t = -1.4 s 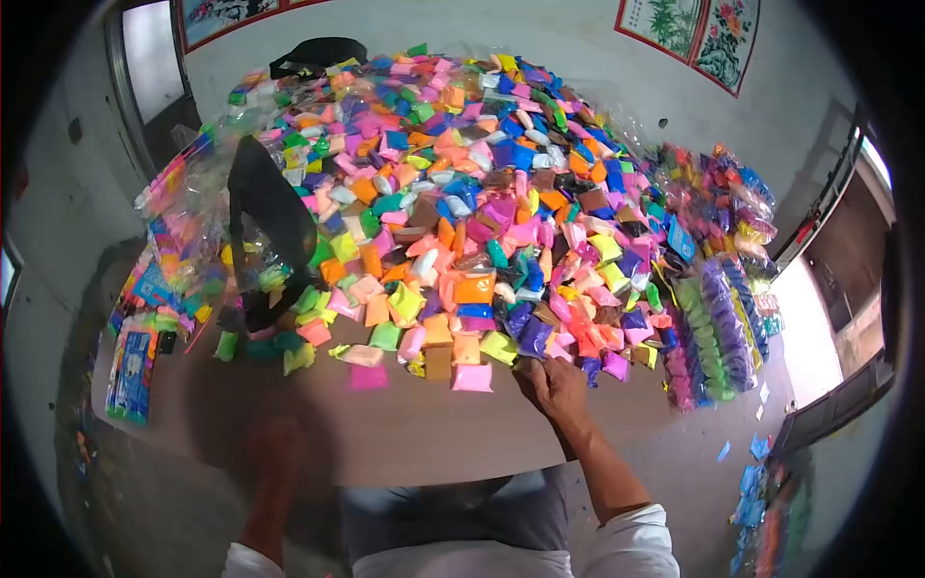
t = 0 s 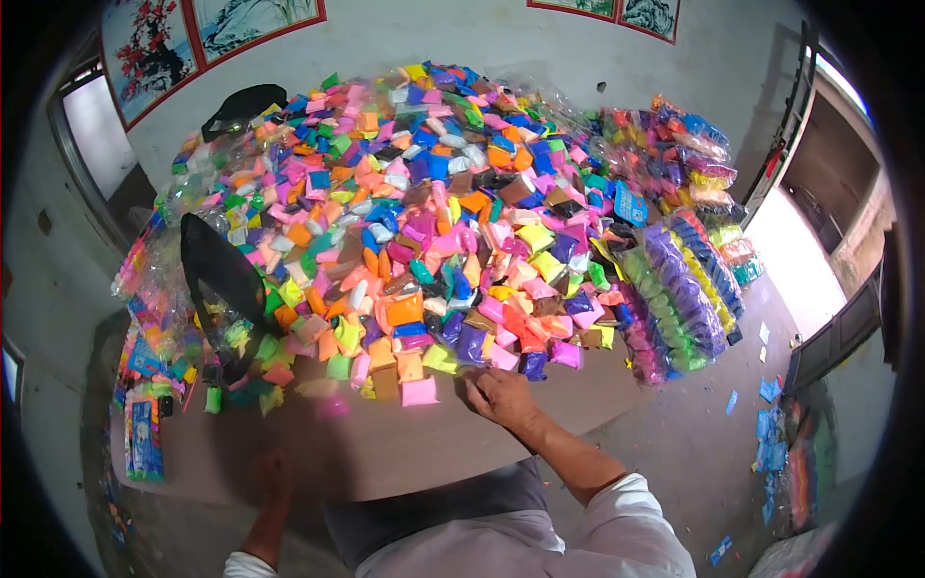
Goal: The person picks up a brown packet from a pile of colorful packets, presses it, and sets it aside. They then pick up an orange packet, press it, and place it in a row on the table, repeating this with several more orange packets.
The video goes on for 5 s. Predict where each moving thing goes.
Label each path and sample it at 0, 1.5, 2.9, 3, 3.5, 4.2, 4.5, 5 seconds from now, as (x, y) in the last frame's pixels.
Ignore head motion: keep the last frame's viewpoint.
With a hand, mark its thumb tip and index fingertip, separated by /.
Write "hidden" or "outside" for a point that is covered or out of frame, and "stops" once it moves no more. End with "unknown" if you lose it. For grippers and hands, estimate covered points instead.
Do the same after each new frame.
brown clay packet: hidden hidden (451, 419) (452, 412) (450, 415) (454, 423) (439, 435) (400, 448)
left hand: (279, 450)/(279, 459) (276, 451)/(274, 465) (433, 416)/(454, 441) (443, 415)/(459, 437) (440, 420)/(460, 417) (451, 435)/(462, 432) (441, 450)/(444, 446) (394, 459)/(406, 466)
right hand: (473, 387)/(477, 381) (586, 340)/(591, 340) (482, 431)/(483, 420) (476, 437)/(475, 421) (473, 445)/(465, 432) (459, 428)/(458, 416) (444, 436)/(435, 435) (409, 449)/(401, 451)

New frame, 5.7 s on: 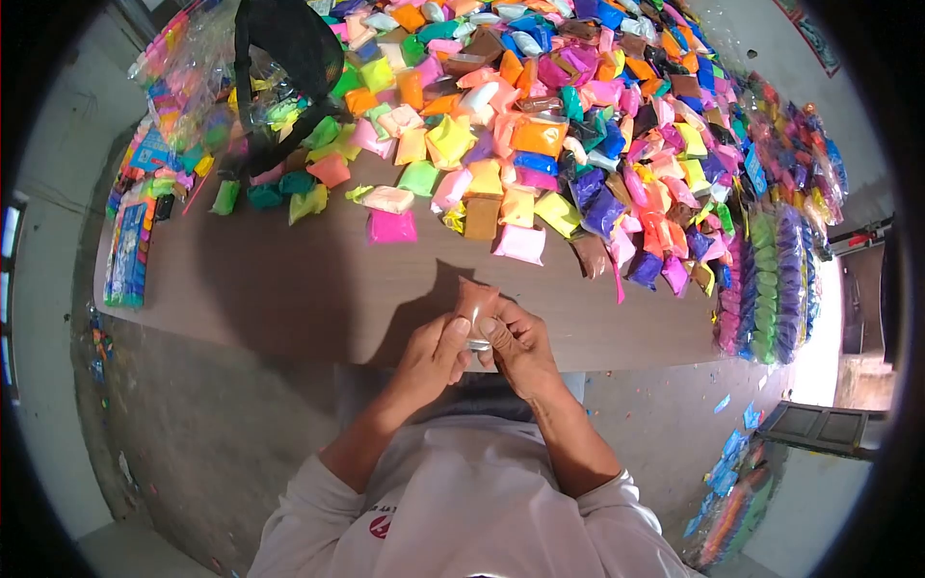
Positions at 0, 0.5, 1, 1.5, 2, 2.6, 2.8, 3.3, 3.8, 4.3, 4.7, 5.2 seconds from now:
brown clay packet: (476, 306) (454, 291) (321, 262) (277, 249) (271, 254) stops
brown clay packet: hidden hidden hidden hidden hidden (475, 38) (461, 45) (423, 119) (374, 307) (366, 307) (365, 303) (290, 263)
left hand: (463, 318)/(476, 335) (444, 315)/(449, 330) (289, 281)/(289, 301) (278, 276)/(279, 296) (296, 283)/(297, 300) (301, 284)/(294, 307) (306, 284)/(299, 307) (301, 276)/(301, 298) (352, 301)/(372, 305) (335, 301)/(360, 302) (329, 299)/(363, 303) (214, 312)/(228, 317)
right hand: (485, 320)/(470, 301) (461, 318)/(474, 267) (329, 277)/(323, 239) (281, 261)/(271, 228) (276, 269)/(269, 248) (373, 128)/(375, 117) (462, 46)/(473, 41) (443, 116)/(440, 114) (388, 296)/(383, 291) (378, 303)/(363, 303) (387, 294)/(371, 291) (307, 281)/(296, 265)

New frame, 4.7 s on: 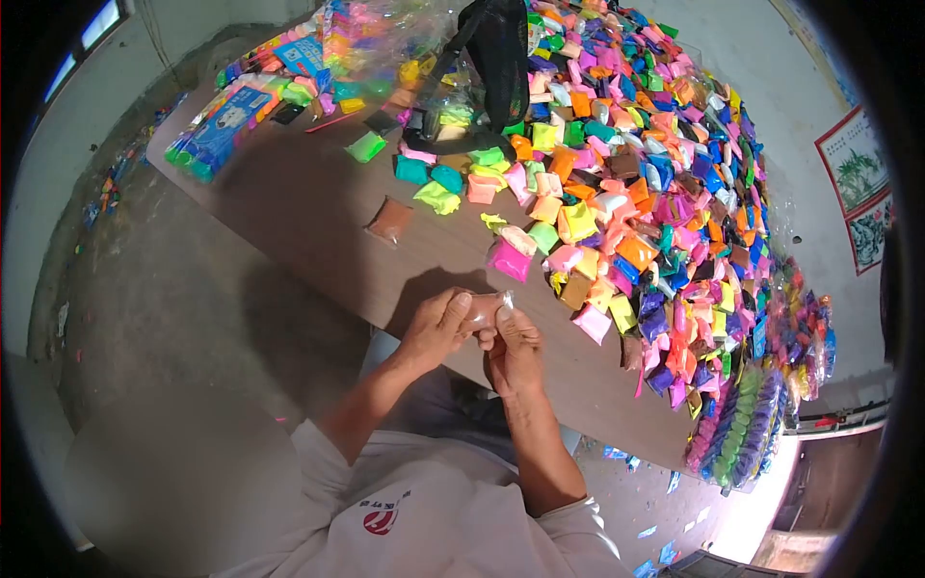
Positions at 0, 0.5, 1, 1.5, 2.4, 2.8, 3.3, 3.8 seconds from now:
brown clay packet: (486, 311) (422, 242) (413, 240) (419, 238) stops
dark brown clay packet: hidden hidden hidden hidden (628, 156) (653, 205) (588, 289) (694, 292)
left hand: (468, 291)/(479, 309) (311, 238)/(315, 252) (319, 242)/(314, 256) (335, 240)/(328, 246) (326, 243)/(315, 254) stops
right hand: (507, 312)/(493, 303) (430, 266)/(432, 247) (426, 254)/(431, 233) (422, 255)/(419, 238) (628, 164)/(637, 163) (663, 214)/(661, 206) (600, 293)/(596, 287) (706, 291)/(702, 294)

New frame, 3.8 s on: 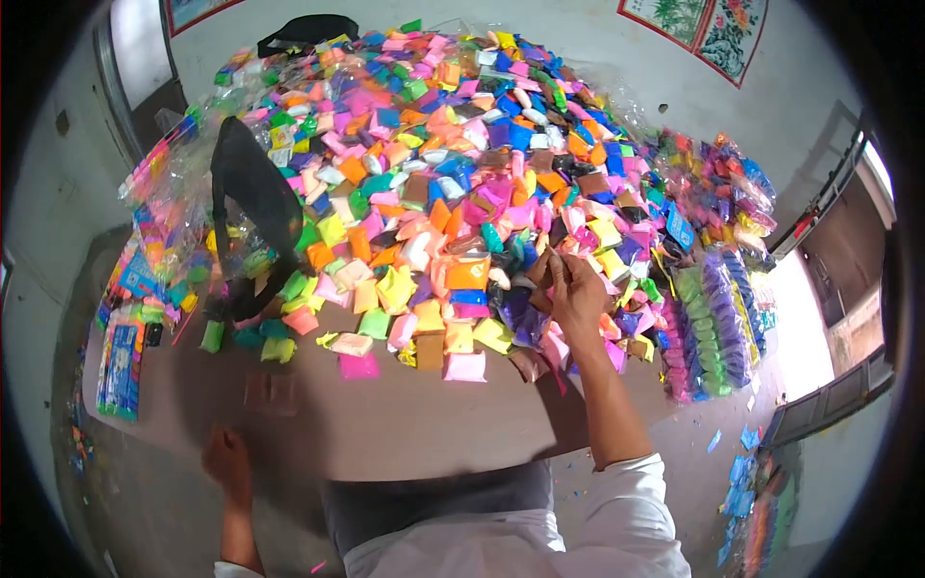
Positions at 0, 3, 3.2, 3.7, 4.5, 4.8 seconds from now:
brown clay packet: (257, 390) (257, 390) (257, 390) (245, 390) (315, 336) (342, 316)
left hand: (226, 431)/(227, 442) (224, 436)/(221, 440) (233, 435)/(225, 438) (228, 430)/(228, 435) (231, 422)/(228, 429) (238, 412)/(236, 420)
right hand: (554, 261)/(555, 264) (242, 563)/(230, 546) (287, 468)/(291, 464) (250, 414)/(243, 389) (343, 364)/(339, 333) (351, 382)/(345, 347)

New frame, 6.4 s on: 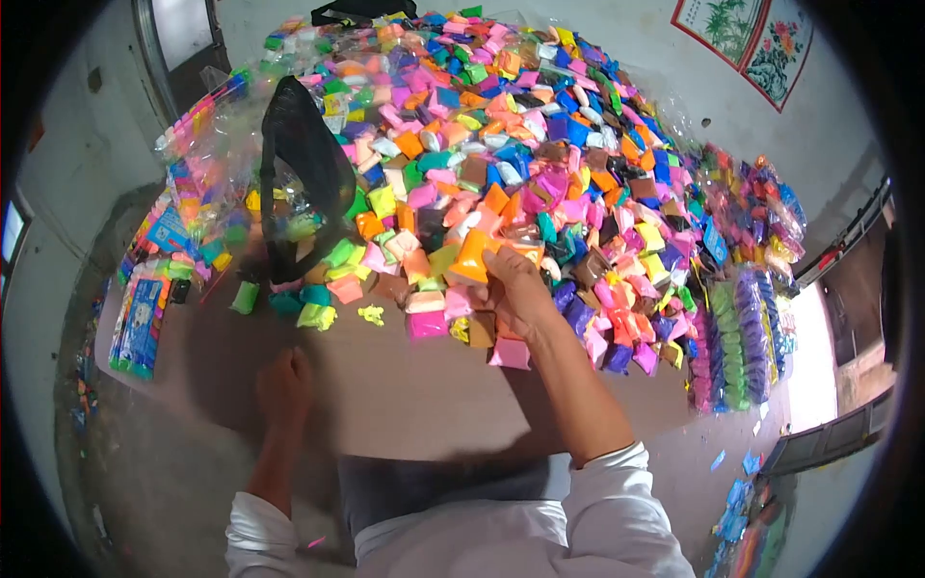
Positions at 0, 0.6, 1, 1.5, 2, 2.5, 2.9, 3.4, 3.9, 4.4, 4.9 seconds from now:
orange clay packet: (471, 257) (459, 377) (473, 381) (471, 381) (472, 381) (464, 394) (461, 395) (462, 395) (464, 401) (429, 377) (405, 377)
left hand: (300, 353)/(297, 363) (463, 375)/(462, 377) (471, 387)/(460, 391) (467, 383)/(459, 395) (459, 383)/(457, 394) (457, 388)/(456, 392) (458, 388)/(452, 387) (466, 396)/(460, 389) (459, 390)/(459, 395) (296, 358)/(298, 378) (299, 380)/(294, 396)
right hand: (485, 248)/(473, 247) (468, 376)/(462, 377) (485, 364)/(471, 362) (485, 374)/(468, 369) (473, 385)/(464, 383) (474, 400)/(470, 402) (475, 406)/(472, 409) (480, 395)/(467, 396) (472, 403)/(469, 381) (436, 391)/(441, 358) (417, 400)/(407, 381)

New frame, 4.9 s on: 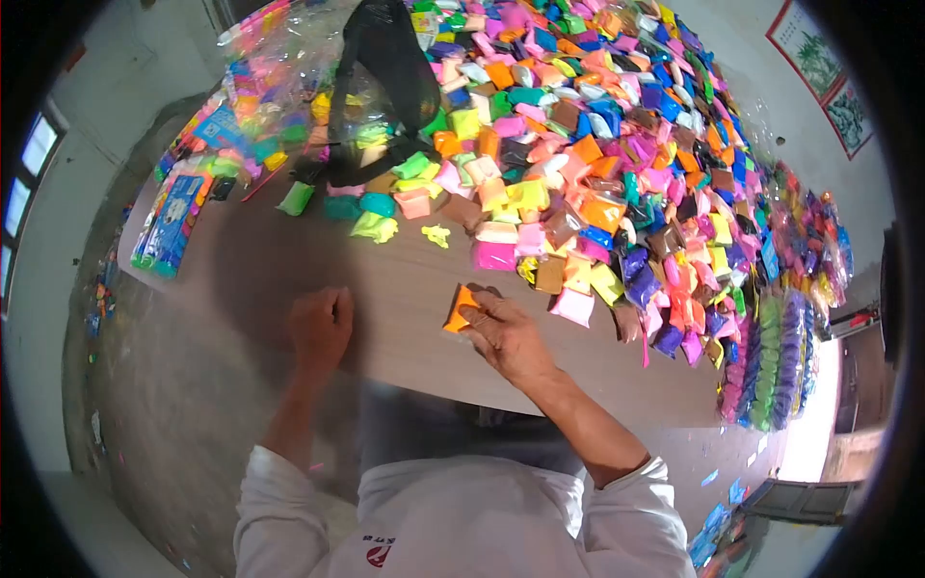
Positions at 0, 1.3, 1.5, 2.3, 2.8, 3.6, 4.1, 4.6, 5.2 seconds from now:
orange clay packet: (462, 308) (366, 276) stops
orange clay packet: (447, 144) (486, 143) (502, 141) (488, 332) (488, 333) (494, 336) (491, 337) (476, 287) (385, 292)
left hand: (344, 292)/(335, 309) (332, 289)/(327, 309) (328, 290)/(327, 307) (487, 337)/(487, 334) (484, 329)/(489, 337) (492, 343)/(491, 334) (487, 344)/(486, 339) (418, 320)/(409, 333) (302, 292)/(298, 313)
right hand: (471, 335)/(465, 312) (490, 127)/(500, 128) (519, 125)/(520, 137) (510, 335)/(498, 326) (518, 332)/(500, 333) (510, 339)/(499, 342) (505, 342)/(494, 340) (478, 304)/(481, 284) (389, 314)/(379, 270)

